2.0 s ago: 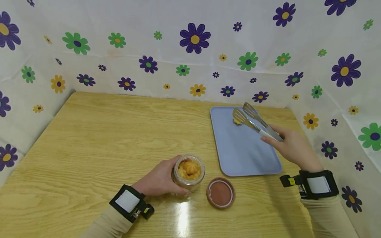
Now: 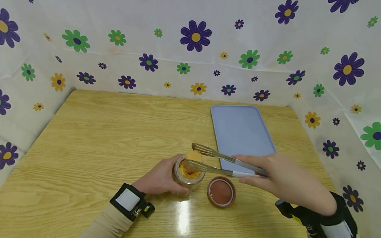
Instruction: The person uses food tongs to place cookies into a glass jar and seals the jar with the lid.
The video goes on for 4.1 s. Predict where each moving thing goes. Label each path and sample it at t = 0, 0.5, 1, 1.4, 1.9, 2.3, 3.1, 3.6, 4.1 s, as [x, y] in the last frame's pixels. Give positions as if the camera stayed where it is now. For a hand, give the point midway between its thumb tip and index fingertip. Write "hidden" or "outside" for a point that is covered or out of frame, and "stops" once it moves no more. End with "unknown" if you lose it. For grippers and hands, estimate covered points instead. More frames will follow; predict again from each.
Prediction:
metal food tongs: [232, 167] [232, 167] [228, 169] [233, 165] [227, 165] [227, 165] [254, 120] [247, 135] [246, 138]
golden flower-shaped cookie: [194, 158] [191, 168] stops
right hand: [227, 164] [225, 165] [221, 167] [228, 163] [224, 164] [222, 165] [246, 127] [240, 137] [236, 138]

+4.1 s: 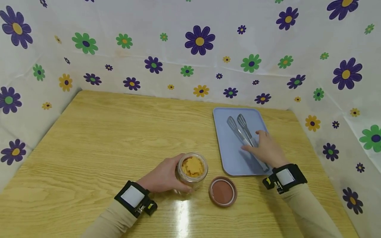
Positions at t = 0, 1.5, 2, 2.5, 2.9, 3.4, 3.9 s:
round reddish-brown jar lid: [223, 192] [194, 164] stops
right hand: [238, 139] [180, 160] [178, 159] [187, 160] [174, 160] [179, 163] [175, 164]

